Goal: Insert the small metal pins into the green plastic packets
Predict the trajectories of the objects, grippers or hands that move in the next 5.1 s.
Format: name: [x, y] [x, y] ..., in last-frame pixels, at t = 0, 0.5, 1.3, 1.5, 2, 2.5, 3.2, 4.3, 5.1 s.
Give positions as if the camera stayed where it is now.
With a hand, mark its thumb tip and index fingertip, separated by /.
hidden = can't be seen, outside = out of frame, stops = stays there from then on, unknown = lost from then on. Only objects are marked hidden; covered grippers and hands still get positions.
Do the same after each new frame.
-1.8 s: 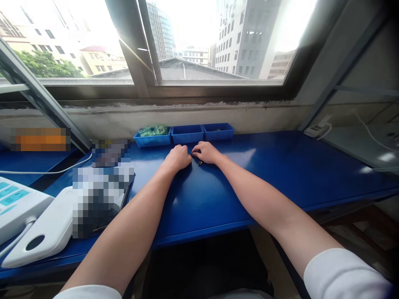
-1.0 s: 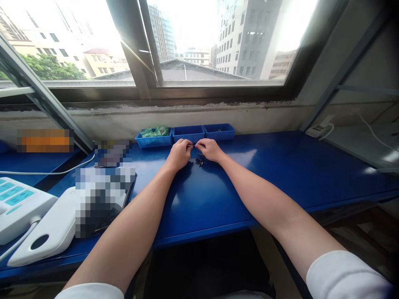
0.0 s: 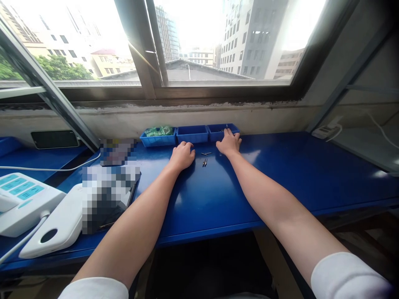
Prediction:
small metal pin: [204, 164] [204, 164] [200, 160] [197, 156] [199, 152] [199, 146] [198, 144] hidden hidden
small metal pin: [206, 163] [206, 163] [206, 163] [206, 163] [206, 163] [206, 163] [206, 163] [206, 163] [205, 155]
right hand: [219, 142]/[224, 130] [217, 141]/[220, 131] [202, 160]/[201, 159] [199, 156]/[199, 156] [200, 150]/[201, 152] [199, 146]/[200, 150] [202, 144]/[201, 144] [219, 142]/[224, 129] [202, 155]/[208, 155]

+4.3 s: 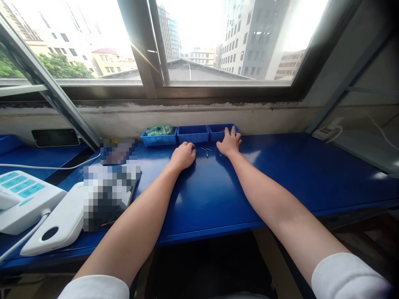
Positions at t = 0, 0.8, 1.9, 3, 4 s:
small metal pin: [207, 154] [205, 155] [199, 147] hidden hidden
right hand: [219, 142]/[225, 129] [203, 155]/[208, 155] [199, 145]/[201, 145] [219, 142]/[230, 129] [200, 149]/[201, 142]

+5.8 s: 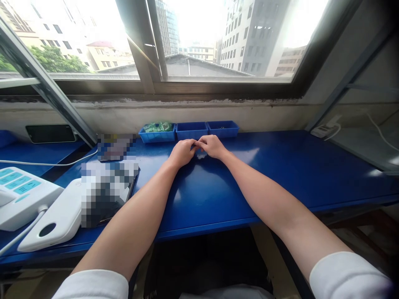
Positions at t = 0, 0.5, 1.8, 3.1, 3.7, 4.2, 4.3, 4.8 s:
right hand: [194, 142]/[198, 148] [199, 143]/[198, 141] [199, 143]/[201, 129] [193, 143]/[198, 145] [197, 137]/[198, 141] [200, 142]/[203, 128] [200, 143]/[204, 129] [202, 142]/[203, 134]

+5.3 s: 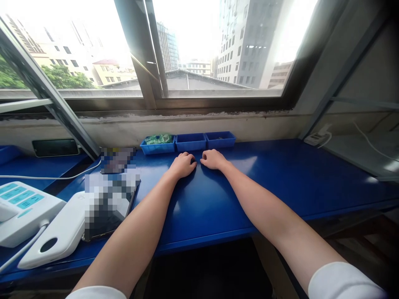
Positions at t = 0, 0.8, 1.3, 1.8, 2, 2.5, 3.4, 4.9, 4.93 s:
blue plastic bin: [158, 146] [158, 146] [158, 146] [158, 145] [157, 147] [155, 156] [189, 157] [194, 153] [194, 153]
bunch of green plastic packets: [159, 139] [159, 139] [159, 139] [158, 139] [157, 141] [154, 149] [191, 151] stops
left hand: [196, 162]/[195, 160] [197, 163]/[196, 160] [181, 152]/[177, 143] [176, 151]/[174, 142] [174, 150]/[172, 143] [177, 154]/[175, 146] [186, 148]/[175, 143] [191, 149]/[180, 143] [191, 150]/[180, 142]
right hand: [202, 160]/[204, 161] [201, 160]/[203, 162] [200, 161]/[203, 162] [200, 161]/[202, 162] [201, 161]/[202, 161] [204, 153]/[205, 153] [204, 150]/[204, 154] [203, 154]/[210, 143] [203, 154]/[210, 143]

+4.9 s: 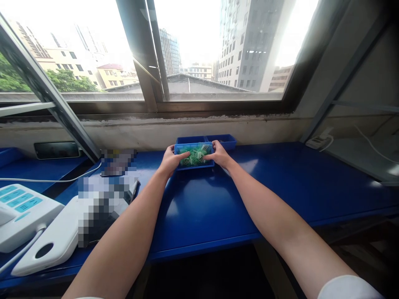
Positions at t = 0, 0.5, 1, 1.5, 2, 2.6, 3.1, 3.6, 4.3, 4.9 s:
blue plastic bin: [194, 156] [197, 154] [199, 154] [201, 153] [199, 151] [190, 148] [188, 151] [178, 156] [157, 160] [149, 156]
bunch of green plastic packets: [194, 155] [196, 161] [199, 173] stops
left hand: [191, 153]/[181, 145] [195, 163]/[184, 145] [186, 148]/[187, 147] [194, 159]/[188, 146] [184, 156]/[183, 146] [179, 151]/[172, 144] [194, 157]/[191, 147] [197, 161]/[193, 158] [189, 158]/[183, 153] [176, 156]/[167, 146]
right hand: [203, 157]/[210, 146] [206, 164]/[203, 146] [215, 136]/[205, 148] [216, 141]/[212, 146] [215, 139]/[211, 143] [201, 149]/[204, 140] [199, 154]/[202, 149] [200, 146]/[197, 157] [195, 155]/[193, 166] [194, 159]/[194, 166]

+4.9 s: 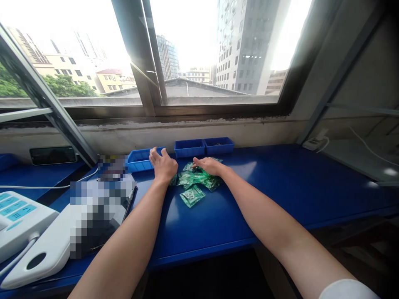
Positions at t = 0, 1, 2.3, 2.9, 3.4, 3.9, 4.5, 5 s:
blue plastic bin: [147, 160] [157, 152] stops
blue plastic bin: [190, 149] [190, 149] [189, 150] [191, 158] [190, 155] stops
bunch of small metal pins: hidden hidden [196, 153] [195, 158] [196, 157] [197, 158] [198, 160] [196, 171]
left hand: [174, 159]/[165, 149] [177, 159]/[161, 147] [189, 155]/[188, 157] [180, 154]/[175, 166] [177, 150]/[176, 163] [176, 149]/[179, 149] [179, 155]/[180, 150] [178, 154]/[178, 149]
right hand: [192, 163]/[192, 169] [192, 162]/[192, 169] [202, 150]/[209, 160] [206, 156]/[209, 160] [206, 155]/[213, 157] [206, 153]/[209, 145] [206, 153]/[204, 149] [203, 147]/[204, 151]

